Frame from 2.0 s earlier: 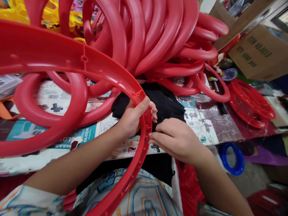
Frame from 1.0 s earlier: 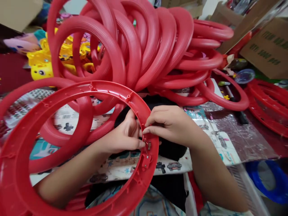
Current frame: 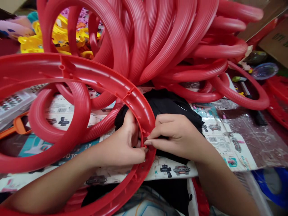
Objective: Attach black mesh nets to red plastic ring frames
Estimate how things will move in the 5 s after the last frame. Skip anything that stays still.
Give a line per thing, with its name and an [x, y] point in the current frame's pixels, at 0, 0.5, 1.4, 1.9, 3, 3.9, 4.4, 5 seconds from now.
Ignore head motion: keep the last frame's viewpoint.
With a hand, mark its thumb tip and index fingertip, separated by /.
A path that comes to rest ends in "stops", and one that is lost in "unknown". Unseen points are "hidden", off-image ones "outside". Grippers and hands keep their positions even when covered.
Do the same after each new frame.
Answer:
red plastic ring frame half: [70, 141] [72, 150] [65, 152] [47, 149] [54, 160] [33, 152] [27, 149] [25, 152]
left hand: [148, 152]/[148, 121] [150, 154]/[151, 114] [155, 144]/[149, 121] [146, 140]/[146, 120] [148, 132]/[144, 113] [144, 126]/[139, 112] [141, 121]/[138, 114] [139, 121]/[136, 115]
right hand: [147, 140]/[148, 143] [147, 141]/[151, 146] [150, 133]/[153, 133] [148, 126]/[146, 130] [134, 116]/[138, 116] [137, 112]/[135, 115] [140, 112]/[139, 114] [137, 114]/[136, 118]

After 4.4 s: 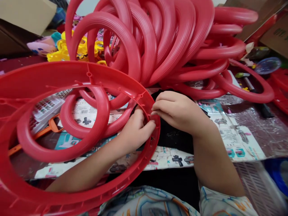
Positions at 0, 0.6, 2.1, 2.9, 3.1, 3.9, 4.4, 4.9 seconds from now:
red plastic ring frame half: [76, 138] [76, 140] [85, 141] [81, 130] [79, 129] [81, 121] [86, 130] [75, 128]
left hand: [153, 118]/[150, 112] [152, 118]/[149, 113] [159, 125]/[157, 120] [155, 128]/[156, 118] [154, 129]/[155, 122] [159, 137]/[163, 123] [157, 120]/[157, 124] [153, 126]/[151, 115]

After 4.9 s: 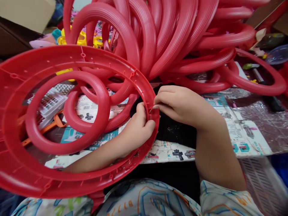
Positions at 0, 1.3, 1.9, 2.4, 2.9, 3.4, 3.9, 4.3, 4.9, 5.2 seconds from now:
red plastic ring frame half: [76, 122] [75, 109] [83, 126] [73, 119] [78, 116] [87, 123] [92, 125] [85, 121] [93, 137] [71, 123]
left hand: [153, 121]/[151, 109] [165, 127]/[159, 102] [160, 118]/[157, 106] [153, 116]/[156, 103] [160, 124]/[160, 109] [163, 129]/[165, 115] [164, 130]/[165, 114] [166, 129]/[163, 111] [158, 116]/[152, 107] [150, 114]/[147, 104]
right hand: [155, 105]/[155, 107] [155, 101]/[156, 80] [154, 107]/[143, 80] [158, 104]/[155, 106] [158, 106]/[158, 108] [160, 108]/[160, 111] [159, 107]/[161, 111] [157, 107]/[157, 108] [151, 106]/[147, 108] [152, 105]/[150, 106]

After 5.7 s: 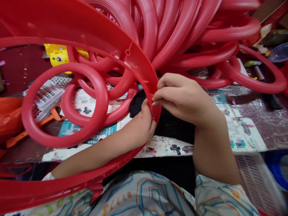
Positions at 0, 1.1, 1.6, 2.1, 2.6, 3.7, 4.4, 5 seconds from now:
red plastic ring frame half: [72, 105] [79, 115] [73, 122] [73, 109] [78, 111] [75, 107] [76, 113] [79, 109]
left hand: [153, 118]/[153, 100] [165, 117]/[163, 102] [153, 114]/[152, 101] [154, 121]/[159, 105] [157, 127]/[160, 114] [166, 118]/[159, 111] [156, 112]/[157, 109] [162, 119]/[162, 116]
right hand: [157, 95]/[153, 102] [155, 103]/[154, 105] [154, 103]/[152, 104] [158, 102]/[156, 106] [158, 101]/[157, 104] [157, 103]/[158, 106] [158, 100]/[157, 103] [162, 99]/[157, 106]

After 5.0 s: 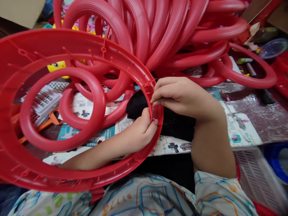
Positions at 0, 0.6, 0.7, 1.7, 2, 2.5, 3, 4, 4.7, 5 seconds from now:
red plastic ring frame half: [76, 111] [81, 116] [79, 114] [75, 124] [76, 119] [78, 115] [78, 118] [81, 120] [74, 126] [69, 114]
left hand: [158, 117]/[159, 115] [159, 118]/[160, 116] [159, 119]/[160, 117] [152, 115]/[152, 106] [151, 120]/[152, 114] [154, 126]/[155, 121] [155, 127]/[155, 122] [159, 131]/[158, 124] [152, 115]/[150, 102] [152, 119]/[154, 107]
right hand: [156, 98]/[152, 104] [152, 97]/[152, 100] [152, 98]/[154, 100] [152, 102]/[153, 104] [155, 98]/[152, 104] [155, 99]/[153, 105] [151, 104]/[153, 106] [156, 107]/[154, 92] [151, 107]/[150, 107] [157, 104]/[154, 106]

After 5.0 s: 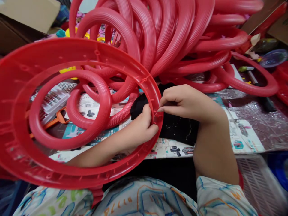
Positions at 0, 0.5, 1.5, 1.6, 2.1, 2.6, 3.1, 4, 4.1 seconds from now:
red plastic ring frame half: [79, 114] [83, 113] [87, 119] [87, 118] [92, 122] [93, 124] [81, 112] [94, 123] [88, 118]
left hand: [155, 122]/[157, 111] [156, 127]/[158, 117] [157, 129]/[156, 122] [157, 130]/[156, 122] [156, 128]/[158, 119] [158, 129]/[159, 119] [155, 127]/[155, 118] [158, 117]/[159, 113] [157, 117]/[159, 113]
right hand: [161, 108]/[158, 110] [159, 106]/[158, 111] [157, 112]/[158, 112] [157, 111]/[159, 113] [158, 108]/[159, 112] [159, 113]/[158, 115] [157, 113]/[158, 116] [156, 111]/[156, 113] [156, 110]/[155, 113]

